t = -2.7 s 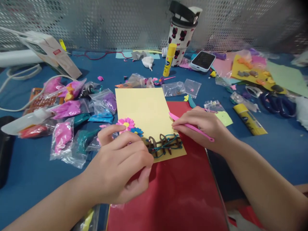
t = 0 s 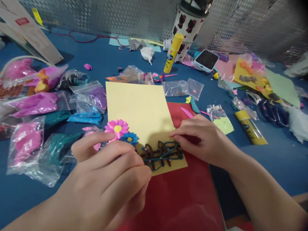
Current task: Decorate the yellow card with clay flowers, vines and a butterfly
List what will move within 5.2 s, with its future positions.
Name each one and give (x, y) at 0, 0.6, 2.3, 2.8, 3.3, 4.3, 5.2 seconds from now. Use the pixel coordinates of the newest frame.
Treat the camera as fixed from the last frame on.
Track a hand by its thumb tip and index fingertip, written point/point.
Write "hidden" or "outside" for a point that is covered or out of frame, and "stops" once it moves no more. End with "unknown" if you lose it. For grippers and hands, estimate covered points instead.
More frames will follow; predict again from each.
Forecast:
right hand: (176, 136)/(170, 139) (177, 139)/(171, 142) (175, 142)/(170, 146) (177, 141)/(172, 144) (175, 143)/(170, 146) (167, 169)/(159, 168) (138, 206)/(150, 201)

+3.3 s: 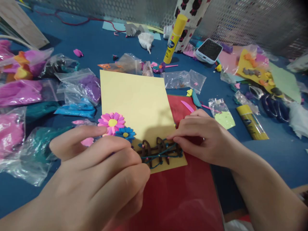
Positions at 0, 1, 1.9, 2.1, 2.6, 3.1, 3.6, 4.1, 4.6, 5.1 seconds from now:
pink plastic clay knife: (190, 108) (190, 108) (190, 108) (190, 108) (190, 108) (190, 108) (190, 108) (181, 108) (183, 106) (207, 136)
clear bag of yellow clay: hidden outside outside outside (39, 228) outside stops
right hand: (175, 138)/(169, 142) (166, 167)/(158, 165) (134, 209)/(148, 200) (63, 230)/(45, 217) (135, 205)/(139, 194) outside outside/(172, 218) (192, 115)/(191, 114) (194, 109)/(192, 111) (219, 140)/(213, 152)

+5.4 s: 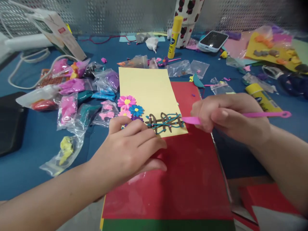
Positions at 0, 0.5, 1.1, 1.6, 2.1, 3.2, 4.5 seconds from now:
pink plastic clay knife: (236, 117) (218, 154) (214, 172) (216, 172) (214, 175) (217, 170) (216, 172)
left hand: (169, 166)/(161, 148) (165, 163)/(153, 152) (164, 158)/(161, 152) (163, 157)/(159, 157) (162, 151)/(154, 161) (166, 161)/(167, 152) (166, 163)/(163, 164)
right hand: (205, 123)/(203, 132) (182, 159)/(181, 161) (180, 162)/(179, 168) (183, 165)/(180, 170) (180, 164)/(177, 170) (182, 166)/(180, 170) (182, 169)/(179, 172)

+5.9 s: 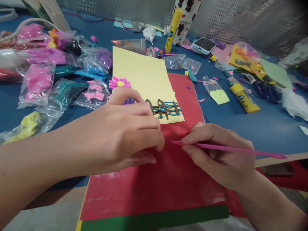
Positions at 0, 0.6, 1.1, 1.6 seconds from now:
pink plastic clay knife: (226, 149) (224, 149) (222, 163) (207, 162)
left hand: (160, 152)/(155, 150) (155, 148)/(152, 153) (152, 144)/(144, 152) (154, 149)/(148, 152)
right hand: (184, 147)/(182, 149) (183, 147)/(180, 149) (178, 159)/(170, 158) (174, 161)/(171, 164)

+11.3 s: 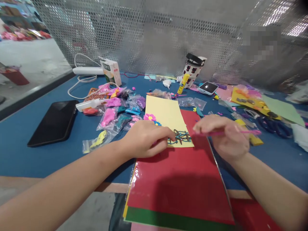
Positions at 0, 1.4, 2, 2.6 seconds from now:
left hand: (164, 138)/(172, 142) (159, 144)/(162, 156) stops

